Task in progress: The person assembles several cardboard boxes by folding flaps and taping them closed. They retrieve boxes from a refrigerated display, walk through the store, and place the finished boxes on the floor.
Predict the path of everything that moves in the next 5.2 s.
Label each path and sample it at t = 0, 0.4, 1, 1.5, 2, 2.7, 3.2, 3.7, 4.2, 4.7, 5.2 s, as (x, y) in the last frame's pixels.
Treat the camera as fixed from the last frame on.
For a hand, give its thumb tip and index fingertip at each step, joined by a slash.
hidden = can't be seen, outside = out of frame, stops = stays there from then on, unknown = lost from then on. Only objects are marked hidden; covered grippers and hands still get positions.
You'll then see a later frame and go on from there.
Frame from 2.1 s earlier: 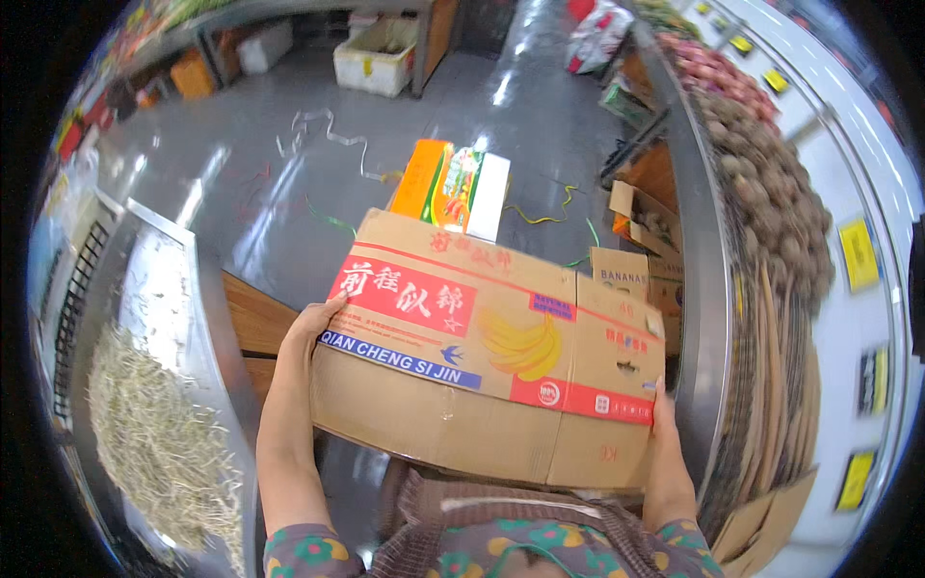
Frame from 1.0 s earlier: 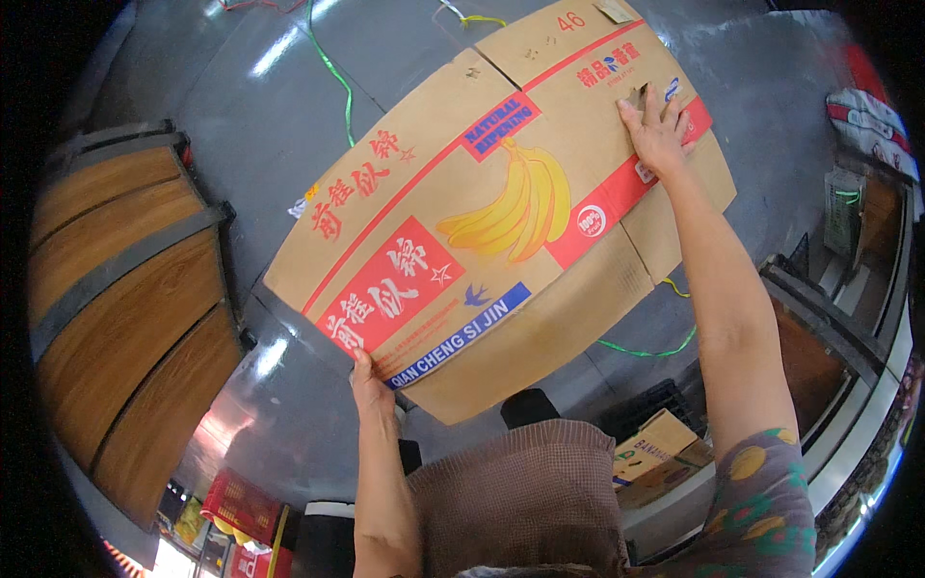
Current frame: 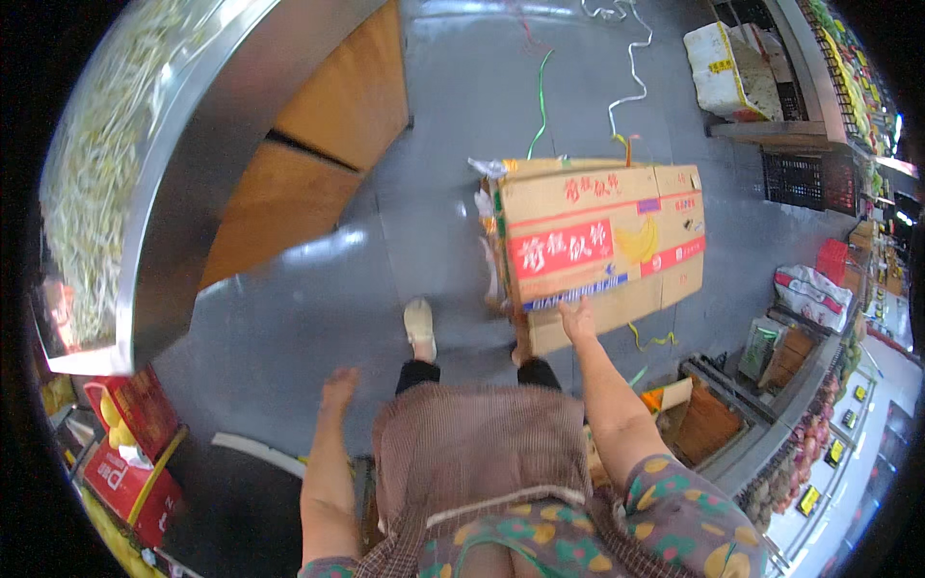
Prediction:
flattened printed banana box: (614, 249) (611, 245) (593, 248) (595, 249) (566, 271) hidden hidden hidden hidden hidden hidden
left hand: (358, 377)/(350, 373) (363, 451)/(363, 453) (535, 247)/(515, 232) (527, 252)/(508, 240) (291, 549)/(282, 553) outside unknown
right hand: (559, 302)/(580, 293) (596, 363)/(581, 371) (569, 326)/(551, 315) (564, 329)/(545, 326) (495, 364)/(502, 368) (283, 398)/(298, 398) (200, 404)/(206, 390) (123, 435)/(129, 429) (77, 347)/(83, 348) unknown

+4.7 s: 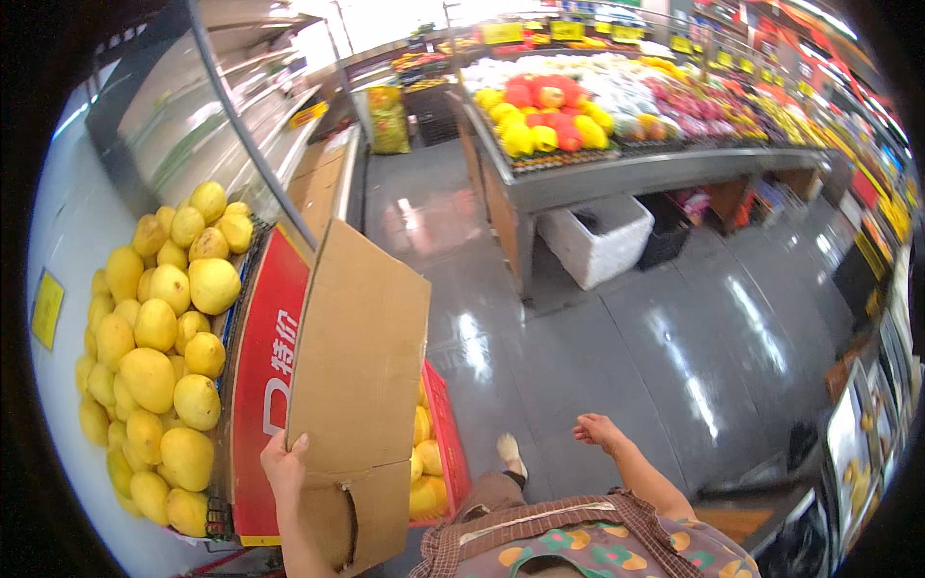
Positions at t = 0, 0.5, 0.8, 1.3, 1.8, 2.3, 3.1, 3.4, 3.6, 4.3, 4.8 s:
flattened plain brown cardboard with torn flap: (357, 405) (381, 205) (388, 186) (365, 161) (356, 145) (333, 144) hidden hidden hidden hidden hidden
left hand: (305, 438)/(303, 435) (343, 225)/(345, 227) (345, 209)/(345, 214) (347, 202)/(346, 204) (343, 169)/(347, 171) (328, 162)/(330, 166) (409, 119)/(409, 122) (424, 119)/(423, 122) (441, 114)/(440, 115) (504, 92)/(504, 91) (539, 85)/(538, 85)
right hand: (581, 419)/(576, 423) (497, 279)/(496, 288) (461, 196)/(453, 206) (402, 150)/(404, 156) (416, 133)/(416, 139) (390, 125)/(392, 128) (433, 116)/(436, 120) (464, 107)/(467, 110) (484, 117)/(485, 122) (535, 112)/(536, 117) (574, 91)/(574, 95)

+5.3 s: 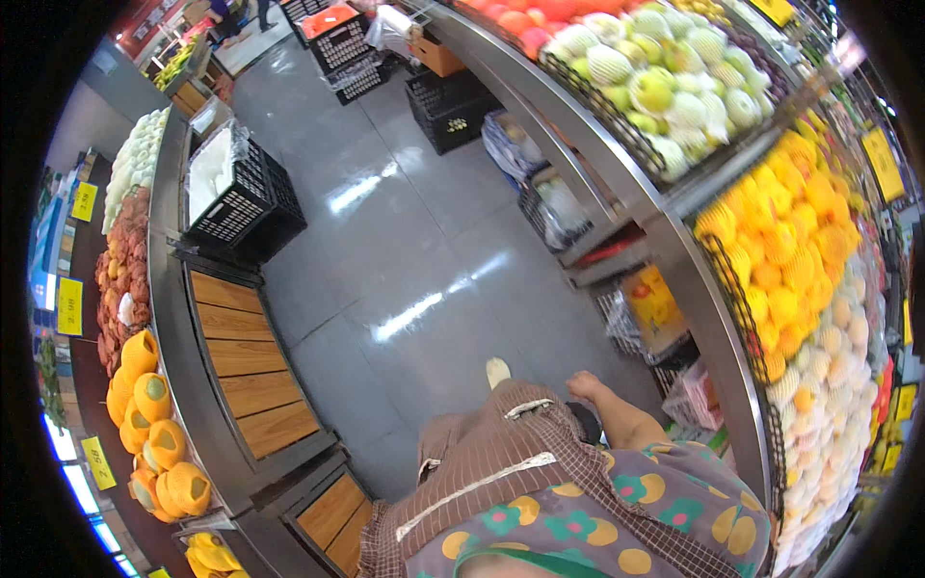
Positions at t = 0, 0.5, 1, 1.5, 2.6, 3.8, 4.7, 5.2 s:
open plain brown cardboard box: (438, 56) (438, 56) (436, 54) (434, 52) (381, 107) (351, 107) (330, 135) (326, 129)
printed banana box with rectangular top opening: hidden hidden (394, 19) (394, 19) (394, 19) (412, 28) (415, 41) (429, 58)
thin tan cardboard liner sheet: hidden hidden hidden hidden hidden (415, 14) (425, 25) (442, 38)
left hand: (402, 480)/(407, 482) (331, 331)/(338, 337) (293, 248)/(299, 256) (288, 192)/(292, 197) (325, 125)/(334, 132) (297, 117)/(301, 118) (290, 143)/(290, 149) (286, 141)/(288, 143)
right hand: (570, 392)/(571, 393) (434, 222)/(444, 224) (374, 107)/(382, 106) (427, 48)/(438, 41) (353, 93)/(368, 90) (406, 32)/(406, 33) (410, 49)/(415, 52) (434, 53)/(433, 61)

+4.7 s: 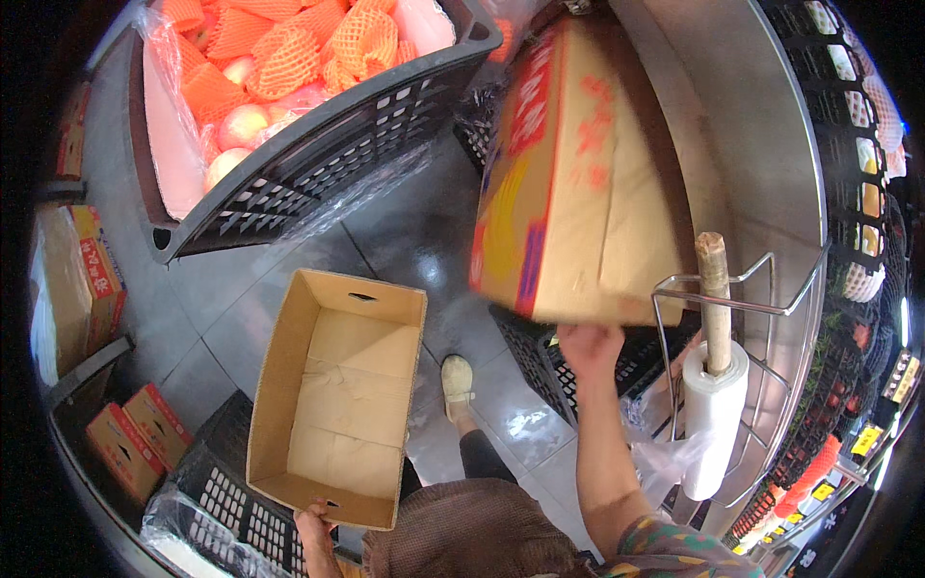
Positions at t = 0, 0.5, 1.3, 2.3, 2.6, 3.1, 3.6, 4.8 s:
open plain brown cardboard box: (344, 397) (334, 396) (257, 448) (319, 360) (326, 361) stops
printed banana box with rectangular top opening: (578, 188) (581, 236) (442, 416) (593, 387) (604, 400) stops
thin tan cardboard liner sheet: (643, 188) (633, 202) (424, 440) (641, 378) (668, 386) stops
pale beige paper sheet: (627, 229) (627, 229) (627, 229) (627, 229) (627, 229) (619, 181) (587, 127) (556, 130)
left hand: (320, 508)/(313, 495) (311, 509)/(306, 497) (248, 518)/(218, 485) (298, 451)/(277, 434) (363, 477)/(356, 462) (400, 499)/(385, 483) (403, 482)/(395, 473) (308, 436)/(309, 434)
right hand: (608, 311)/(600, 289) (650, 348)/(624, 327) (566, 454)/(546, 447) (586, 478)/(576, 473) (505, 494)/(505, 487) (611, 244)/(596, 244) (572, 158)/(566, 154) (539, 162)/(540, 160)

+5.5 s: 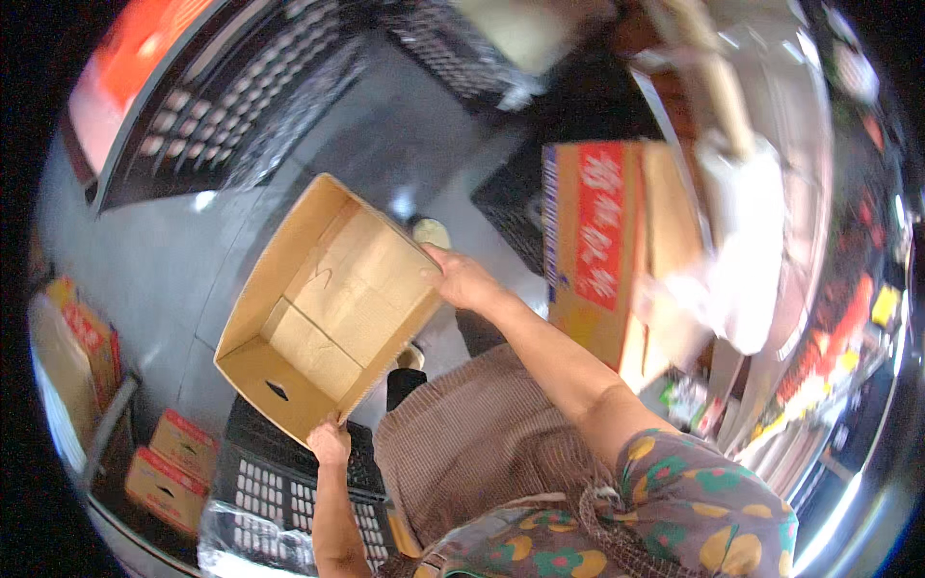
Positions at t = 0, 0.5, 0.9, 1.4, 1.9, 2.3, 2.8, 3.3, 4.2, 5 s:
open plain brown cardboard box: (330, 311) (350, 359) (344, 380) (362, 372) (403, 359) (395, 380) (326, 423) (281, 363) (262, 334) (294, 372)
printed banana box with rectangular top opening: (622, 253) (622, 253) (607, 303) (559, 277) (663, 336) (663, 336) (663, 336) (663, 336) (663, 336) (647, 329)
thin tan cardboard liner sheet: (672, 238) (672, 238) (651, 291) (627, 260) (682, 307) (679, 332) (580, 227) (538, 22) (504, 13) (504, 13)
left hand: (344, 422)/(338, 414) (353, 449)/(344, 443) (335, 473)/(325, 464) (344, 456)/(344, 454) (389, 454)/(381, 445) (392, 468)/(368, 465) (360, 482)/(342, 478) (340, 459)/(326, 456) (302, 439)/(297, 434) (279, 456)/(269, 464)
right hand: (429, 274)/(430, 258) (618, 389)/(601, 386) (594, 326)/(575, 307) (571, 331)/(554, 313) (692, 311)/(684, 305) (659, 329)/(649, 319) (575, 306)/(561, 297) (554, 84)/(552, 80) (471, 305)/(460, 306) (597, 393)/(602, 393)

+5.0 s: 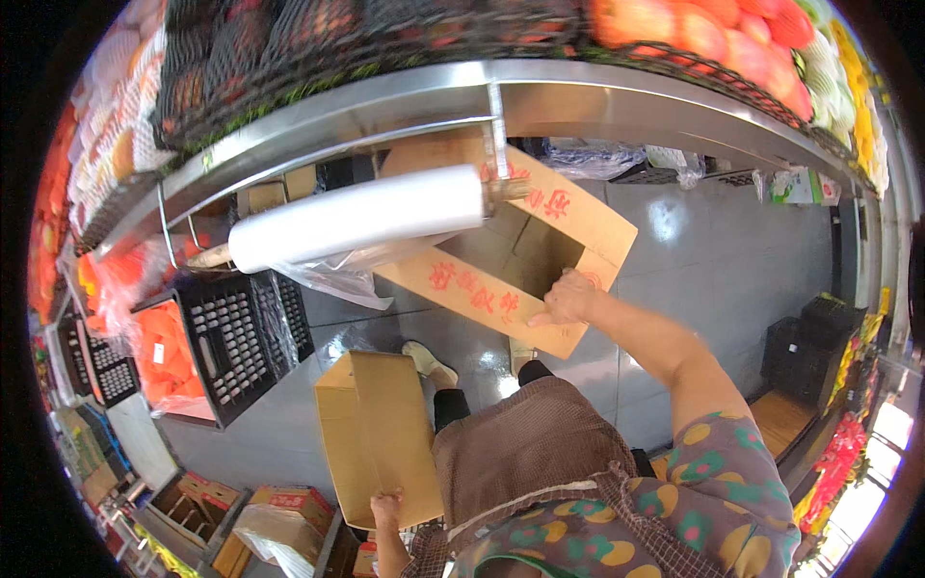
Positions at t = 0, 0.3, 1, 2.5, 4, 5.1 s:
open plain brown cardboard box: (376, 436) (380, 426) (464, 359) (914, 276) (898, 226) (897, 258)
printed banana box with rectangular top opening: (506, 249) (574, 294) (749, 456) (870, 301) (898, 273) hidden
left hand: (398, 489)/(397, 498) (392, 488)/(392, 486) (431, 426)/(417, 412) unknown
right hand: (534, 327)/(569, 312) (581, 374)/(608, 367) (758, 431)/(737, 435) (870, 297)/(858, 296) (894, 269)/(888, 277) (881, 266)/(881, 266)

